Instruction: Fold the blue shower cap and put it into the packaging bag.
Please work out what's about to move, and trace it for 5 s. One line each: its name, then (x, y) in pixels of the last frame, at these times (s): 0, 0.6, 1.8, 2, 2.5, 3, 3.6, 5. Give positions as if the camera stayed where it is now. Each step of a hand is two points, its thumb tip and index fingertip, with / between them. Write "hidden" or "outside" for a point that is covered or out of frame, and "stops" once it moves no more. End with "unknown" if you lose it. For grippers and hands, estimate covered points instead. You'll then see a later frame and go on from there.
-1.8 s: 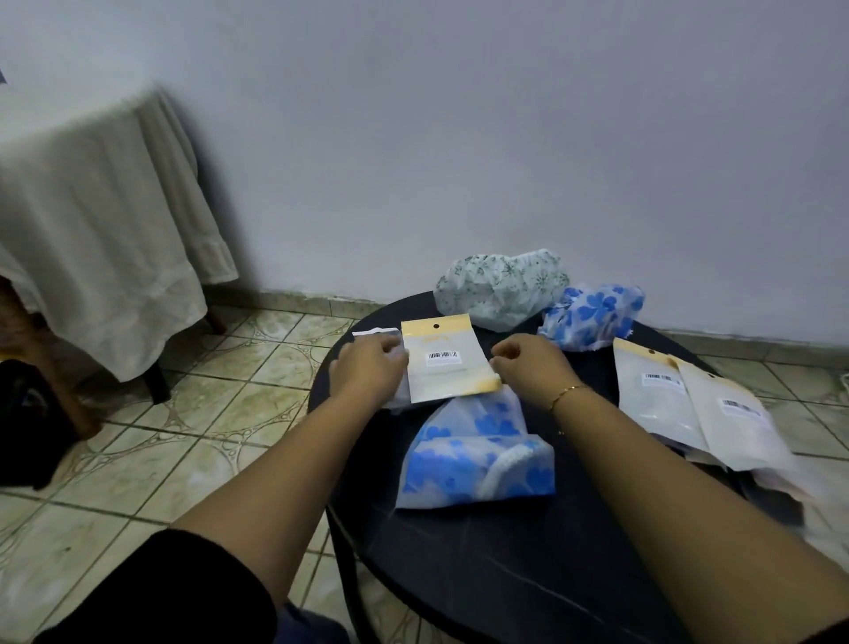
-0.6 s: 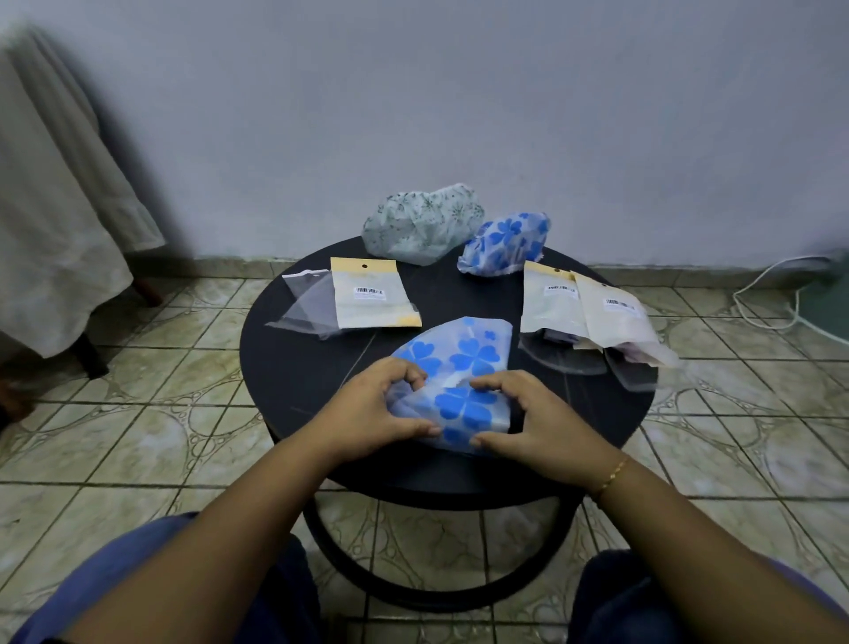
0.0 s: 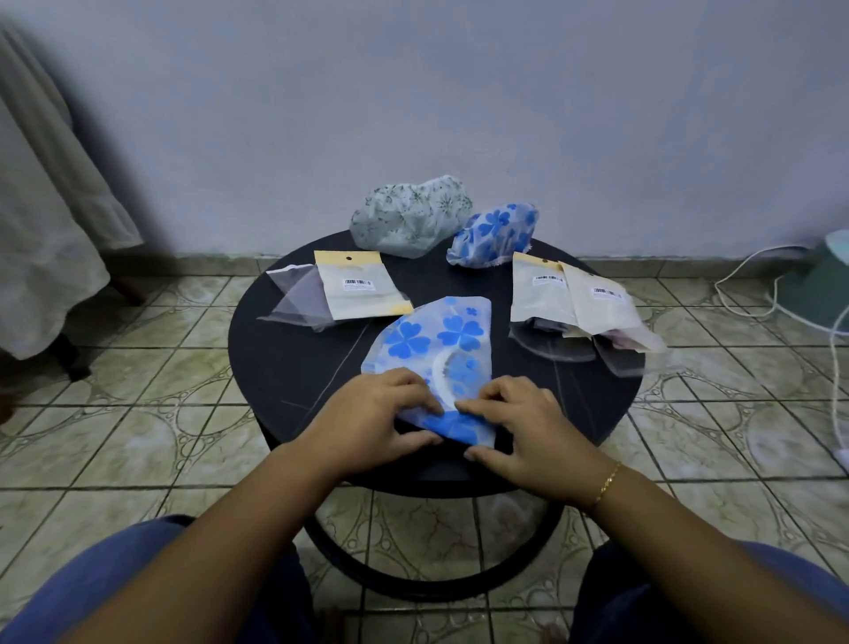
blue clover-print shower cap: (435, 365) (439, 358) (448, 348) (445, 352) (450, 352) (443, 357) (436, 369) (424, 354)
left hand: (442, 436)/(444, 412) (434, 387)/(426, 381) (441, 387)/(429, 369) (439, 369)/(427, 371) (443, 373)/(439, 367) (423, 382)/(410, 368) (414, 368)/(418, 358) (421, 368)/(424, 328)
right hand: (459, 449)/(447, 388) (475, 387)/(474, 386) (479, 370)/(477, 367) (478, 362)/(478, 363) (475, 367)/(456, 356) (473, 377)/(462, 369) (472, 359)/(461, 350) (438, 359)/(433, 328)

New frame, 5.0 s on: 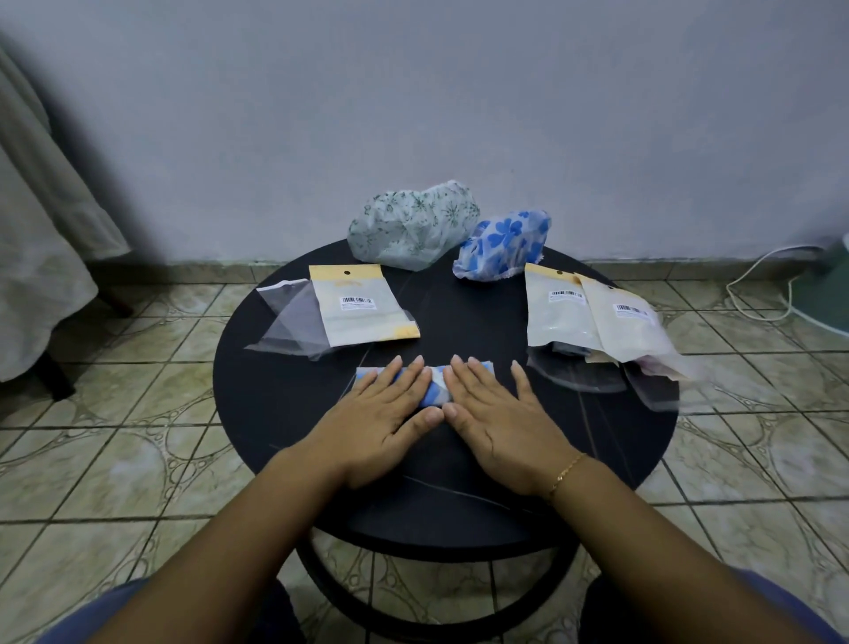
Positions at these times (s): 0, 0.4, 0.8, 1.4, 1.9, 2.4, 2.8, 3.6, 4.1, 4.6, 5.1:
blue clover-print shower cap: (432, 385) (428, 388) (424, 389) (430, 392) (436, 399) (438, 370) (438, 356) (437, 320) (416, 315) stops
white packaging bag with yellow header: (361, 305) (361, 305) (361, 305) (361, 305) (361, 305) (361, 305) (360, 302) (405, 348) (407, 350) (407, 352) (400, 351)
clear plastic bag with white strip: (289, 323) (289, 323) (289, 323) (289, 323) (289, 323) (289, 323) (276, 321) (353, 321) (353, 320) (335, 352) (335, 352)
clear plastic bag with white strip: (296, 308) (296, 308) (296, 308) (296, 308) (296, 308) (296, 308) (283, 298) (343, 309) (339, 314) (345, 333) (345, 333)
left hand: (432, 415)/(432, 356) (409, 413)/(411, 366) (411, 400)/(415, 365) (403, 397)/(413, 370) (413, 377)/(392, 373) (435, 363)/(425, 348) (364, 312)/(356, 284) (384, 371)/(397, 340) (389, 373)/(377, 366) (388, 368)/(381, 369) (377, 378)/(370, 394)
right hand: (451, 402)/(442, 356) (473, 407)/(458, 368) (467, 413)/(428, 360) (468, 396)/(452, 383) (450, 397)/(453, 385) (442, 366)/(445, 356) (442, 351)/(452, 338) (445, 313)/(452, 302) (420, 311)/(415, 313) (426, 313)/(414, 316) (427, 315)/(421, 315)

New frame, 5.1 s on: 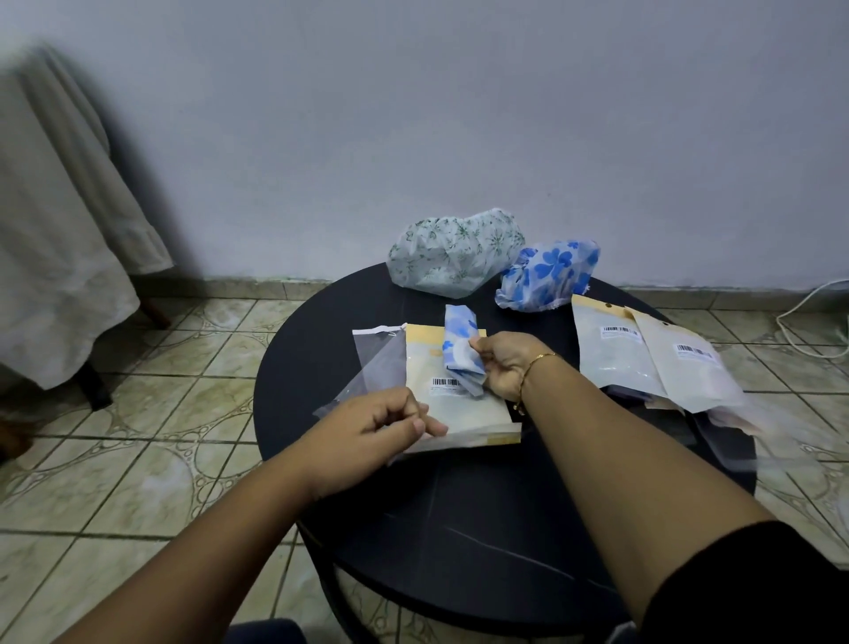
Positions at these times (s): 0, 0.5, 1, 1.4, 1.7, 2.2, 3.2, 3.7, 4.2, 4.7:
blue clover-print shower cap: (463, 349) (457, 356) (569, 503) (543, 487) (509, 470) (501, 454) hidden hidden hidden hidden
white packaging bag with yellow header: (454, 393) (452, 395) (467, 382) (472, 381) (468, 372) (459, 371) (455, 367) (460, 370) (475, 356) (528, 365)
clear plastic bag with white strip: (371, 377) (371, 377) (371, 377) (371, 377) (371, 377) (371, 377) (371, 377) (371, 377) (399, 339) (442, 350)
clear plastic bag with white strip: (378, 357) (378, 357) (378, 357) (378, 357) (378, 357) (378, 357) (378, 357) (378, 357) (377, 342) (424, 340)
left hand: (430, 422)/(421, 439) (447, 480)/(458, 473) (467, 479)/(481, 434) (479, 488)/(479, 425) (480, 490)/(484, 421) (477, 485)/(484, 421) (480, 484)/(488, 434) (443, 404)/(446, 389) (430, 364)/(434, 359) (475, 382)/(471, 356)
right hand: (472, 348)/(464, 347) (466, 350)/(468, 340) (580, 488)/(561, 479) (549, 465)/(545, 465) (515, 436)/(513, 433) (515, 477)/(508, 428) (496, 445)/(495, 415) (515, 391)/(507, 401) (518, 403)/(510, 382) (576, 397)/(563, 375)

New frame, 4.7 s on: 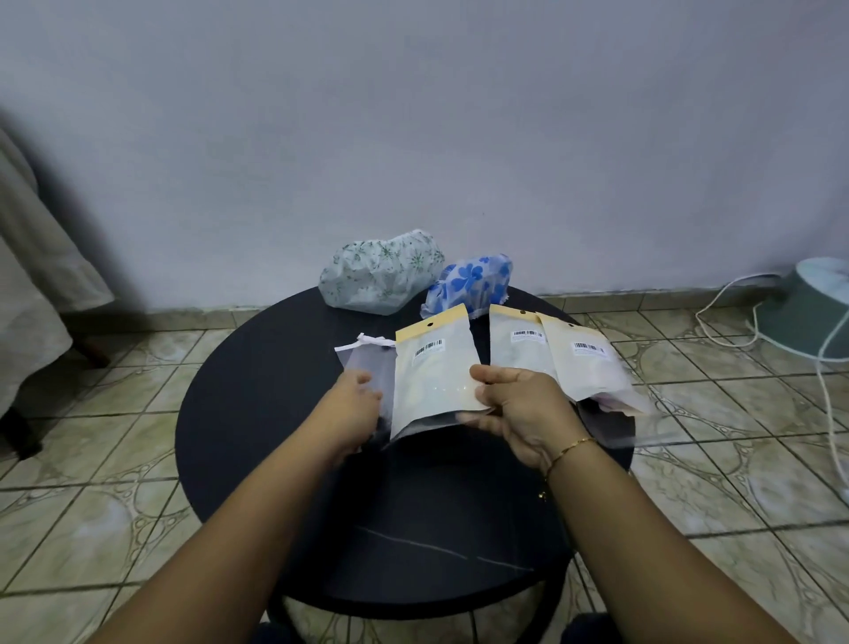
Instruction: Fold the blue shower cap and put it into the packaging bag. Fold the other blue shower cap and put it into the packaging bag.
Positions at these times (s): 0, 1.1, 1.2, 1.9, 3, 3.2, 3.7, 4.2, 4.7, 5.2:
blue clover-print shower cap: (470, 285) (470, 285) (470, 285) (470, 285) (470, 285) (470, 285) (461, 277) (467, 277) (467, 272) (436, 294)
white packaging bag with yellow header: (436, 370) (426, 374) (425, 371) (468, 354) (558, 355) (584, 364) stops
clear plastic bag with white strip: (366, 364) (293, 386) (288, 386) (281, 384) (228, 352) stops
clear plastic bag with white strip: (349, 356) (332, 385) (330, 383) (336, 387) (339, 367) (334, 372) (286, 372) stops
left hand: (388, 390)/(386, 366) (312, 440)/(345, 411) (306, 434)/(344, 417) (341, 411)/(333, 431) (421, 383)/(415, 357) (389, 401)/(385, 377) (361, 361)/(359, 335) (412, 347)/(405, 330) (425, 349)/(417, 332) (411, 336)/(418, 326)
right hand: (474, 395)/(463, 377) (420, 415)/(408, 397) (421, 413)/(408, 394) (464, 395)/(455, 373) (566, 336)/(575, 316) (462, 359)/(467, 338) (431, 315)/(426, 301) (452, 311)/(458, 307) (462, 292)/(465, 282) (478, 309)/(476, 260)

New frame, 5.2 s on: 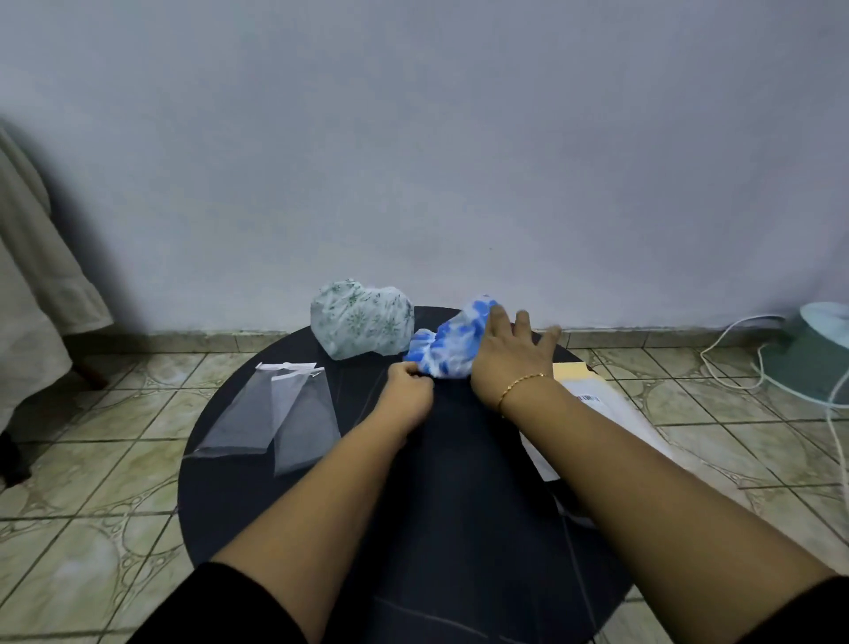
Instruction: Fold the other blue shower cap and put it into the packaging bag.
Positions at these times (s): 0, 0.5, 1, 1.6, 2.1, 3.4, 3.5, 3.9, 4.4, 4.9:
blue clover-print shower cap: (454, 341) (455, 355) (466, 334) (425, 357) (407, 453) (428, 502) (429, 502) (434, 480) (444, 457) (438, 434)
white packaging bag with yellow header: (604, 410) (604, 410) (604, 410) (604, 410) (604, 410) (604, 410) (604, 410) (604, 410) (605, 413) (570, 377)
white packaging bag with yellow header: (524, 392) (524, 392) (524, 392) (524, 392) (524, 392) (524, 392) (524, 392) (524, 392) (522, 415) (502, 381)
left hand: (426, 383)/(433, 372) (425, 365)/(435, 365) (438, 339)/(440, 336) (411, 358)/(342, 348) (310, 438)/(331, 447) (381, 471)/(381, 452) (385, 466)/(374, 447) (390, 448)/(395, 460) (404, 442)/(408, 452) (397, 427)/(398, 440)
right hand: (496, 358)/(494, 308) (464, 368)/(459, 343) (478, 350)/(496, 330) (456, 384)/(481, 363) (503, 439)/(483, 442) (475, 458)/(473, 441) (475, 453)/(471, 441) (490, 416)/(481, 436) (508, 462)/(546, 397) (500, 423)/(523, 379)

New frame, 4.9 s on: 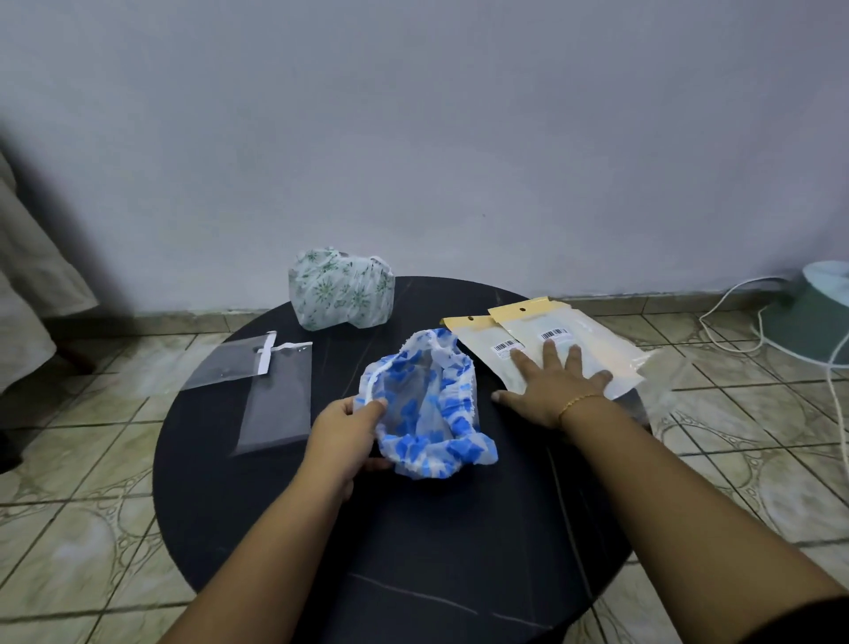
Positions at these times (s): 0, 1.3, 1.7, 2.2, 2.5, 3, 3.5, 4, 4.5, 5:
blue clover-print shower cap: (424, 404) (429, 464) (444, 444) (444, 452) (441, 453) (425, 477) (438, 469) (435, 468) (441, 479) (445, 477)
white packaging bag with yellow header: (565, 343) (539, 328) stops
left hand: (383, 398)/(384, 411) (380, 415)/(375, 448) (338, 417)/(330, 437) (338, 429)/(343, 423) (342, 387)/(333, 433) (381, 388)/(362, 435) (342, 417)/(327, 449) (349, 405)/(327, 445) (420, 421)/(420, 433) (408, 447)/(406, 432)
right hand: (491, 391)/(515, 345) (472, 436)/(488, 470) (542, 448)/(552, 472) (549, 406)/(525, 428) (554, 452)/(543, 442) (491, 451)/(479, 450) (537, 451)/(538, 461) (557, 422)/(546, 411) (513, 405)/(511, 430) (529, 426)/(507, 429)

